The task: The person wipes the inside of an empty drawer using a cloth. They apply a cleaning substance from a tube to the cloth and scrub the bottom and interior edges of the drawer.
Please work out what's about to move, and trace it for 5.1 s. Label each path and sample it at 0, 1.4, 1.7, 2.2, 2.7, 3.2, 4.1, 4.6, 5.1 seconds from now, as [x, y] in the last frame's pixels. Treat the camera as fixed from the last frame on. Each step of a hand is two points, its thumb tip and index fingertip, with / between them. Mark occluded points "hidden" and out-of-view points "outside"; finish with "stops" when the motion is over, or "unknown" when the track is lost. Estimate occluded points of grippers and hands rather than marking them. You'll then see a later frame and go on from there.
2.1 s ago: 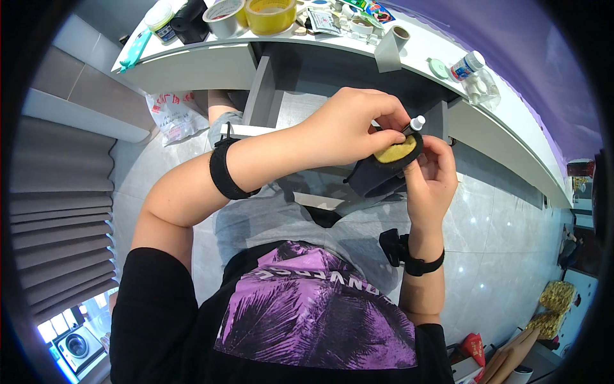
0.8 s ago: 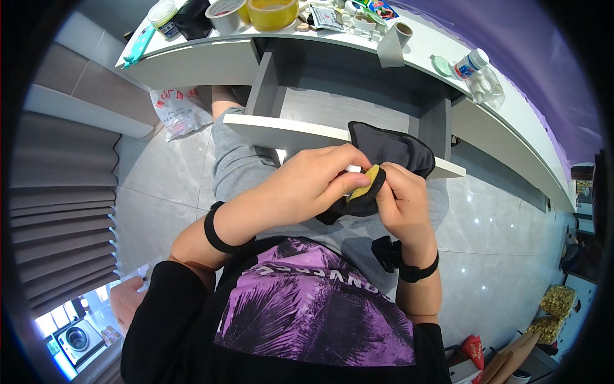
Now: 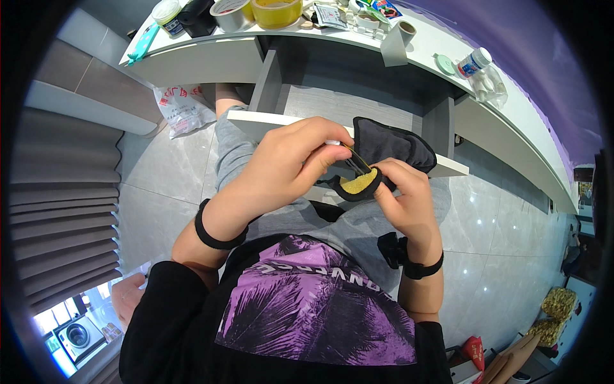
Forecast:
black and yellow cloth: [384, 158] [386, 155] [387, 153] [384, 159] [387, 157] [389, 160] [388, 157] [380, 178] [380, 179]
black tube with white cap: [351, 158] [364, 139] [365, 142] [366, 135] [372, 139] [375, 143] [375, 143] [385, 159] [387, 156]
left hand: [340, 149]/[345, 141] [360, 169]/[346, 167] [359, 173]/[343, 171] [360, 169]/[346, 166] [366, 176]/[349, 175] [367, 182]/[350, 181] [363, 180]/[346, 178] [361, 174]/[365, 166] [362, 169]/[363, 164]
right hand: [376, 183]/[372, 168] [373, 175]/[373, 164] [368, 182]/[368, 174] [364, 173]/[370, 178] [366, 175]/[377, 185] [370, 179]/[382, 192] [371, 175]/[379, 184] [393, 157]/[392, 156] [399, 153]/[393, 155]

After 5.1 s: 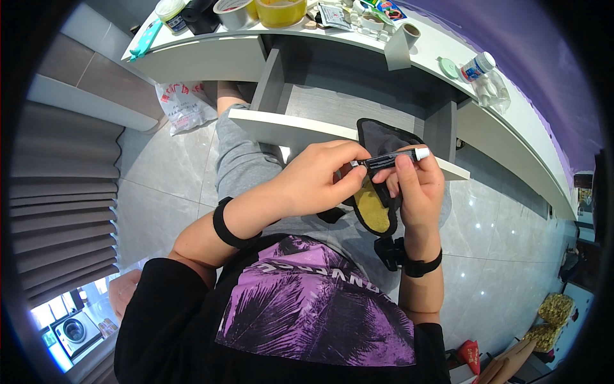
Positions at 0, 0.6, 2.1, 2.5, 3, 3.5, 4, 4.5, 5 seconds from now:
black and yellow cloth: [380, 182] [380, 185] [384, 165] [384, 165] [387, 163] [387, 157] [387, 157] [385, 161] [386, 162]
black tube with white cap: [388, 159] [390, 165] [388, 172] [381, 182] [380, 179] [369, 169] [373, 169] [372, 177] [375, 177]
left hand: [362, 172]/[363, 167] [368, 183]/[364, 181] [367, 186]/[354, 176] [369, 201]/[358, 192] [370, 191]/[369, 184] [357, 172]/[359, 164] [368, 178]/[366, 165] [360, 191]/[352, 191] [359, 197]/[347, 204]
right hand: [400, 157]/[394, 158] [399, 162]/[394, 161] [385, 162]/[392, 190] [383, 170]/[389, 199] [371, 181]/[372, 193] [363, 178]/[371, 178] [372, 175]/[374, 178] [374, 181]/[375, 184] [366, 193]/[360, 195]

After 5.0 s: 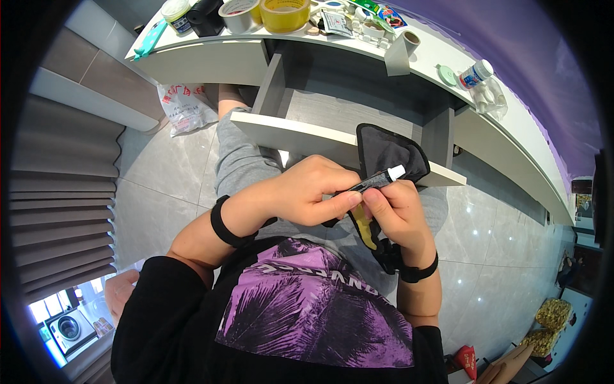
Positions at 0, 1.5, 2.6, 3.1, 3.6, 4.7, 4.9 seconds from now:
black and yellow cloth: [382, 167] [382, 164] [384, 155] [386, 159] [376, 169] [377, 182] [377, 170]
black tube with white cap: [371, 181] [386, 176] [378, 165] [363, 157] [373, 208] [379, 171] [379, 177]
left hand: [355, 201]/[343, 208] [365, 193]/[351, 189] [364, 185]/[369, 155] [354, 171]/[349, 173] [363, 222]/[371, 213] [358, 185]/[346, 192] [355, 194]/[343, 204]
right hand: [361, 198]/[356, 199] [367, 189]/[369, 196] [358, 181]/[359, 185] [359, 178]/[358, 179] [415, 157]/[390, 156] [402, 165]/[395, 162] [398, 167]/[391, 164]

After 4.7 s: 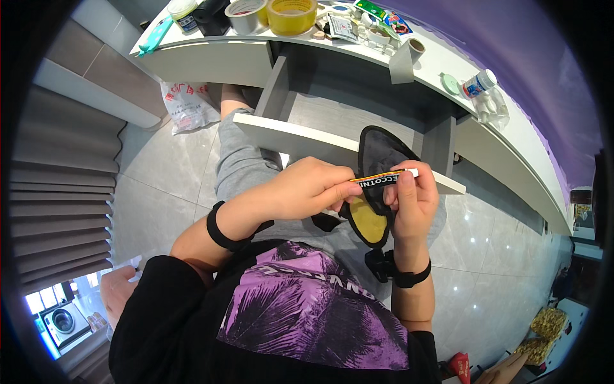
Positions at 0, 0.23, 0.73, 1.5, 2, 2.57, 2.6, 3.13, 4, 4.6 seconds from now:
black and yellow cloth: [376, 190] [376, 177] [375, 178] [375, 191] [375, 177] [374, 167] [372, 164] [354, 201] [329, 178] [354, 182]
black tube with white cap: [379, 179] [378, 185] [371, 188] [374, 181] [368, 186] [371, 185] [371, 181] [367, 173] [278, 78] [355, 165]
left hand: [357, 192]/[345, 199] [354, 201]/[342, 210] [355, 200]/[352, 205] [352, 190]/[345, 195] [359, 207]/[345, 209] [363, 209]/[370, 225] [362, 207]/[370, 222] [359, 192]/[371, 193] [284, 112]/[300, 116] [339, 179]/[325, 204]
right hand: [402, 173]/[395, 170] [398, 175]/[391, 172] [394, 177]/[387, 174] [393, 177]/[387, 171] [384, 181]/[379, 174] [392, 190]/[373, 163] [390, 191]/[373, 162] [377, 205]/[367, 150] [370, 189]/[370, 187] [358, 177]/[347, 160]

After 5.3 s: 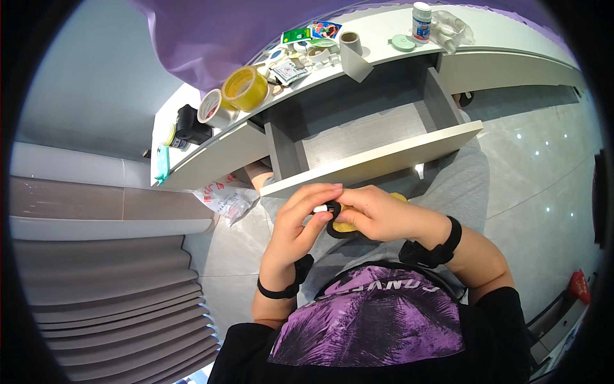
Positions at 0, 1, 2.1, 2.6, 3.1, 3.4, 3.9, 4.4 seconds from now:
black and yellow cloth: [345, 225] [367, 204] [389, 144] [390, 151] [406, 179] [412, 197] [417, 204] [419, 206]
black tube with white cap: [328, 207] [331, 202] [365, 39] [368, 46] stops
gray drawer with white front: [361, 125] [361, 125] [384, 118] [379, 120] [368, 134] [365, 146] [351, 143] [351, 143]
left hand: [331, 214]/[340, 192] [333, 209]/[325, 192] [369, 59]/[359, 52] [363, 158]/[359, 146] [331, 204]/[349, 182] [341, 224]/[353, 202] [363, 184]/[363, 179] [378, 199]/[381, 195]
right hand: [337, 218]/[333, 211] [355, 204]/[362, 200] [390, 139]/[401, 148] [390, 144]/[400, 150] [400, 165]/[412, 171] [411, 186]/[422, 190] [416, 194]/[427, 194] [418, 195]/[429, 196]

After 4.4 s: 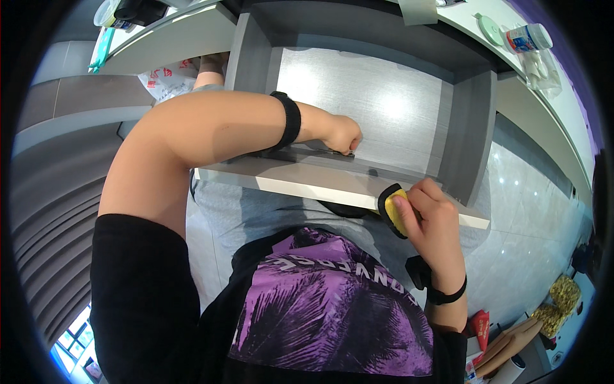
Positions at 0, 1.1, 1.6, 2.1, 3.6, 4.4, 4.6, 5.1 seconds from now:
black and yellow cloth: [392, 210] [391, 204] [371, 228] [354, 217] [357, 215] [413, 168] [411, 159] [403, 167]
small dark metal piece: [344, 155] [387, 124] [378, 168] [310, 364] [180, 350] hidden hidden hidden
left hand: [346, 154]/[350, 149] [370, 126]/[373, 122] [367, 207]/[376, 196] [348, 183]/[357, 172] [332, 187]/[313, 178] outside outside outside
right hand: [399, 199]/[409, 205] [398, 193]/[408, 199] [386, 202]/[379, 186] [366, 198]/[362, 189] [366, 211]/[367, 209] [431, 136]/[430, 138] [417, 141]/[421, 143] [418, 140]/[424, 145]

